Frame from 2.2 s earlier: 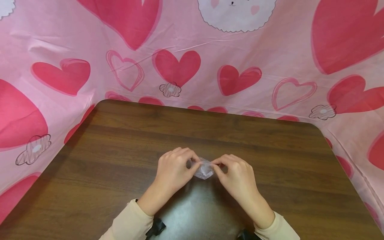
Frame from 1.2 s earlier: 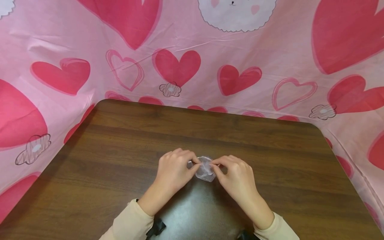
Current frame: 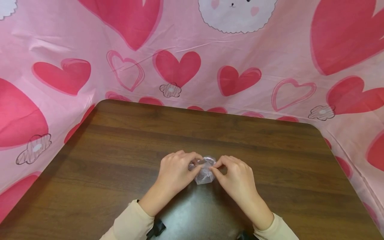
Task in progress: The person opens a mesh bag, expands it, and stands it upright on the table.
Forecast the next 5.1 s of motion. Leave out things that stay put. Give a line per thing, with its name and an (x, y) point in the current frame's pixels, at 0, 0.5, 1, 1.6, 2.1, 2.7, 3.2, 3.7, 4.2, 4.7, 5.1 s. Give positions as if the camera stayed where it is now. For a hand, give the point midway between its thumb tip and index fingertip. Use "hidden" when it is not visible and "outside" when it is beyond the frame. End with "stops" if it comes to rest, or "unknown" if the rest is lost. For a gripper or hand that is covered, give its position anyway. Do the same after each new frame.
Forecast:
small white mesh drawstring bag: (205, 171) (203, 169) (206, 173) (201, 168) (203, 163) (203, 169) (202, 162) (203, 171) (200, 167) (197, 163) (196, 160)
left hand: (202, 165) (199, 163) (203, 166) (197, 157) (197, 155) (200, 161) (194, 155) (199, 160) (195, 156) (192, 152) (190, 149)
right hand: (214, 171) (211, 168) (213, 167) (206, 168) (212, 163) (211, 163) (212, 163) (210, 164) (209, 166) (207, 169) (203, 173)

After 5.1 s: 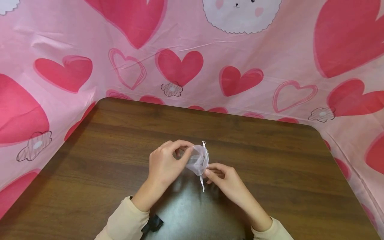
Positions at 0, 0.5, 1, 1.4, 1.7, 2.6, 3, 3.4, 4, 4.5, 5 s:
small white mesh drawstring bag: (198, 160) (197, 160) (200, 160) (204, 156) (207, 154) (201, 169) (203, 171) stops
left hand: (192, 148) (193, 148) (193, 148) (190, 150) (189, 150) (197, 156) (195, 162) (196, 165) (201, 163) (204, 159) (207, 160)
right hand: (204, 173) (202, 173) (202, 174) (214, 166) (221, 160) (215, 166) (215, 167) (214, 170) (215, 163) stops

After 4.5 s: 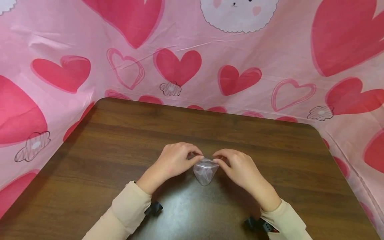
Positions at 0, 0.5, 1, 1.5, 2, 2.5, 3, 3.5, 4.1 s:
left hand: (203, 159) (206, 160) (201, 164) (198, 167) (198, 167) (201, 160) (202, 161) (199, 159) (201, 157)
right hand: (213, 160) (211, 162) (212, 161) (214, 169) (215, 166) (212, 161) (210, 163) (214, 164) (215, 160)

